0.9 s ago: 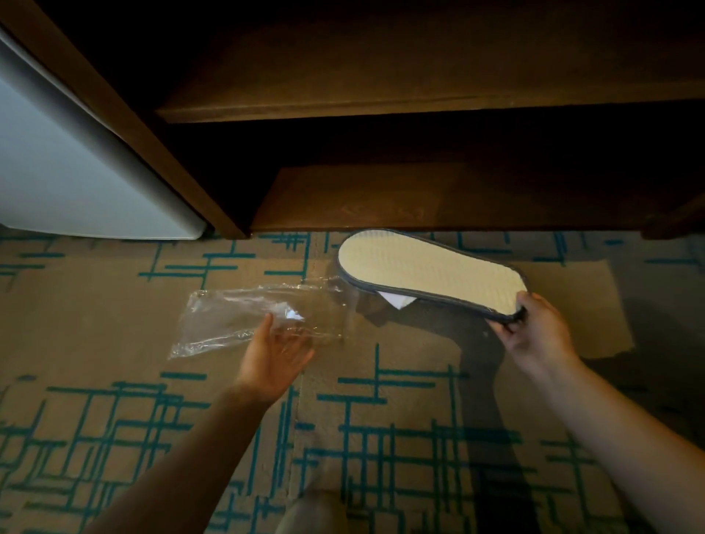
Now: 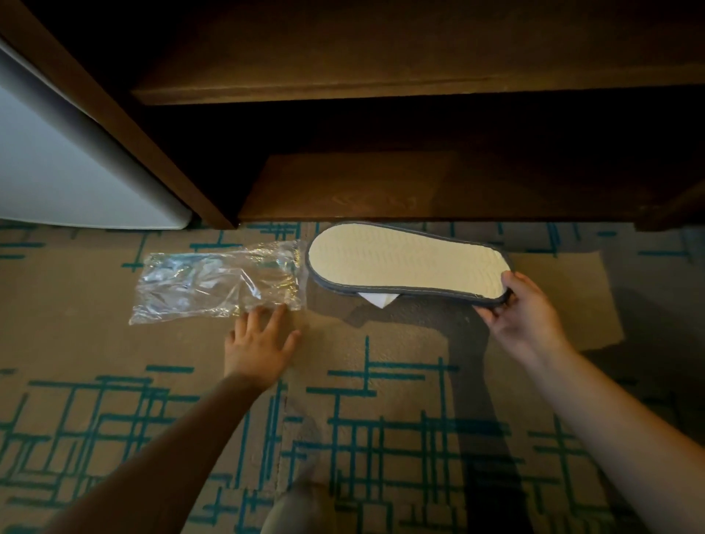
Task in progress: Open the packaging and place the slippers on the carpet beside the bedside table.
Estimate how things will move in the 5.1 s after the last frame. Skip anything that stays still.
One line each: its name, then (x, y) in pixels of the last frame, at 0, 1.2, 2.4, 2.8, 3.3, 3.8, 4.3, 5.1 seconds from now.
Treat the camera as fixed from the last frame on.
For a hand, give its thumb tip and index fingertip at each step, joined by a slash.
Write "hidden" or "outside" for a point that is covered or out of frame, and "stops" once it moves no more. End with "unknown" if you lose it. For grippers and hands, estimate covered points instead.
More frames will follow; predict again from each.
white slipper with gray trim and protruding corner: (408, 261) (470, 299) (620, 398) (668, 392) (600, 340) (549, 347) (572, 353) (613, 362)
white slipper with gray trim: (402, 293) (456, 277) (553, 337) (590, 462) (648, 445) (602, 436) (613, 438) (663, 446)
left hand: (296, 331)/(281, 300) (411, 334)/(420, 318) (469, 327)/(474, 321) (512, 369)/(523, 389) (503, 336)/(516, 331) (480, 328)/(483, 320) (474, 356)/(534, 345) (522, 366)/(572, 355)
right hand: (497, 278)/(495, 271) (492, 297)/(497, 295) (623, 447)/(624, 435) (648, 442)/(656, 425) (587, 387)/(590, 373) (485, 413)/(537, 389) (493, 432)/(550, 402) (533, 438)/(597, 412)

